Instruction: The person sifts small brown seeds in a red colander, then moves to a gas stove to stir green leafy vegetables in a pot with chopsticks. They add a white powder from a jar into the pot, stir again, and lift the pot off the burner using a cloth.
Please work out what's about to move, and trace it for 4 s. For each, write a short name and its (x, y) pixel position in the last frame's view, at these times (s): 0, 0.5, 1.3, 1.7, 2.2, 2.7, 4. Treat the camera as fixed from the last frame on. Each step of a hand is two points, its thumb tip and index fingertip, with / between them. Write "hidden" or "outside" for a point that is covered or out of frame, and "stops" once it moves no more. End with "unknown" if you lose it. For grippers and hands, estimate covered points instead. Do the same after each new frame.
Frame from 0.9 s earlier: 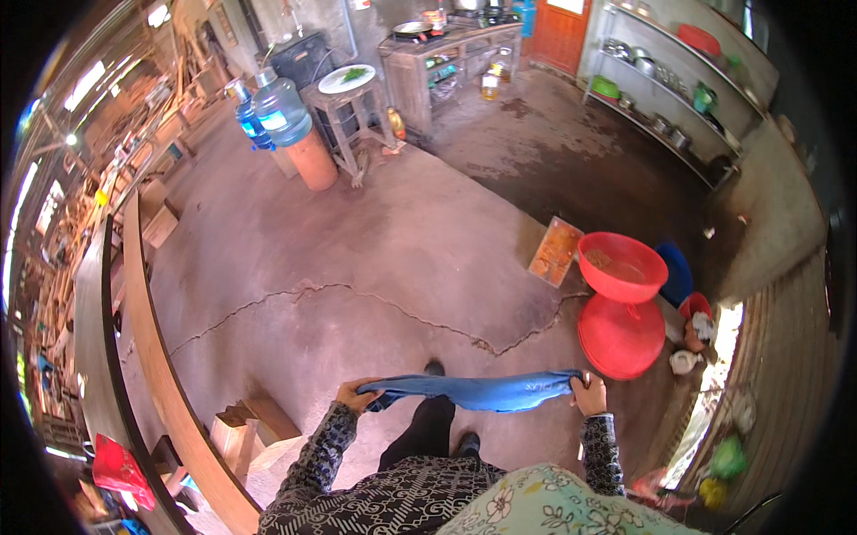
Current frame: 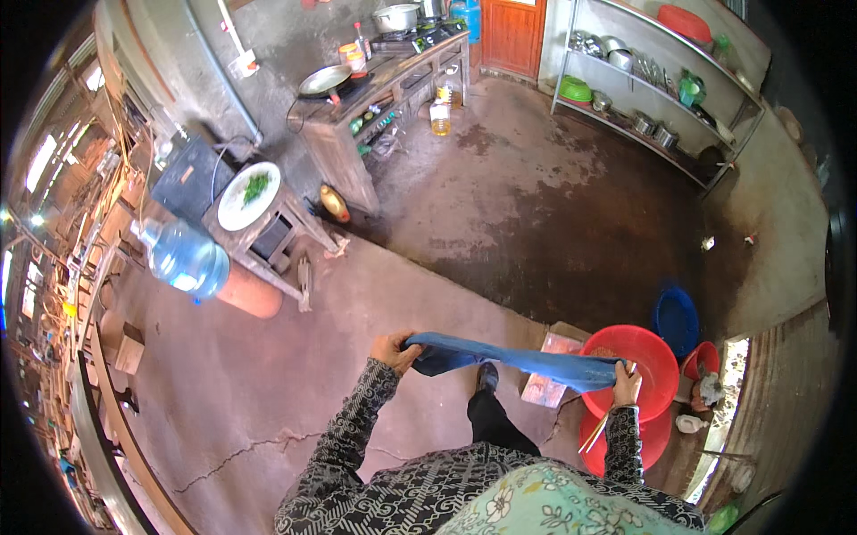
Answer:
blue cloth: (516, 360) (485, 301) (505, 205) (501, 170) (490, 108) (471, 67) (436, 79)
wooden chopsticks: (597, 428) (591, 342) (609, 270) (595, 212) (584, 152) (554, 77) (445, 36)
steel pot of green vegetables: (431, 8) (431, 8) (431, 8) (431, 8) (431, 8) (431, 8) (398, 53)
left hand: (420, 346)/(420, 341) (377, 317)/(378, 308) (416, 171)/(418, 169) (407, 154)/(410, 154) (401, 102)/(404, 103) (386, 83)/(387, 84) (333, 79)/(337, 80)
right hand: (619, 361)/(618, 370) (595, 275)/(594, 284) (628, 217)/(624, 220) (605, 171)/(601, 175) (594, 117)/(591, 121) (561, 42)/(562, 45) (409, 16)/(410, 25)

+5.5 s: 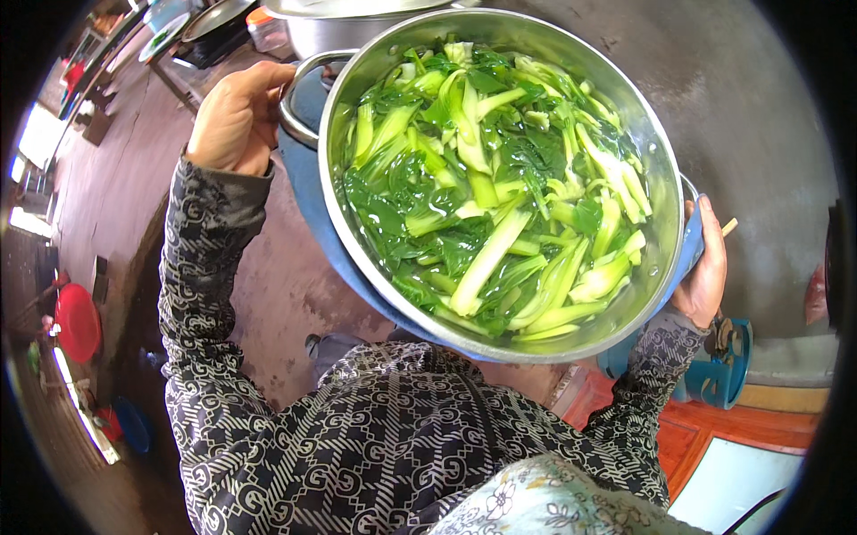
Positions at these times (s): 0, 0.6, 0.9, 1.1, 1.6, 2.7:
blue cloth: (335, 247) (349, 251) (293, 231) (409, 258) (340, 198) (409, 109)
wooden chopsticks: (728, 227) (675, 280) (523, 323) (432, 291) hidden hidden
steel pot of green vegetables: (498, 185) (498, 232) (423, 216) (302, 217) (243, 203) (282, 84)
left hand: (280, 63)/(308, 68) (326, 121)/(347, 126) (274, 156)/(295, 159) (194, 213)/(210, 209) (148, 260)/(159, 255) (163, 182)/(183, 178)
right hand: (706, 203)/(691, 203) (660, 256)/(645, 258) (565, 238)/(558, 243) (441, 202)/(434, 213) (333, 146)/(338, 165) (410, 68)/(412, 86)

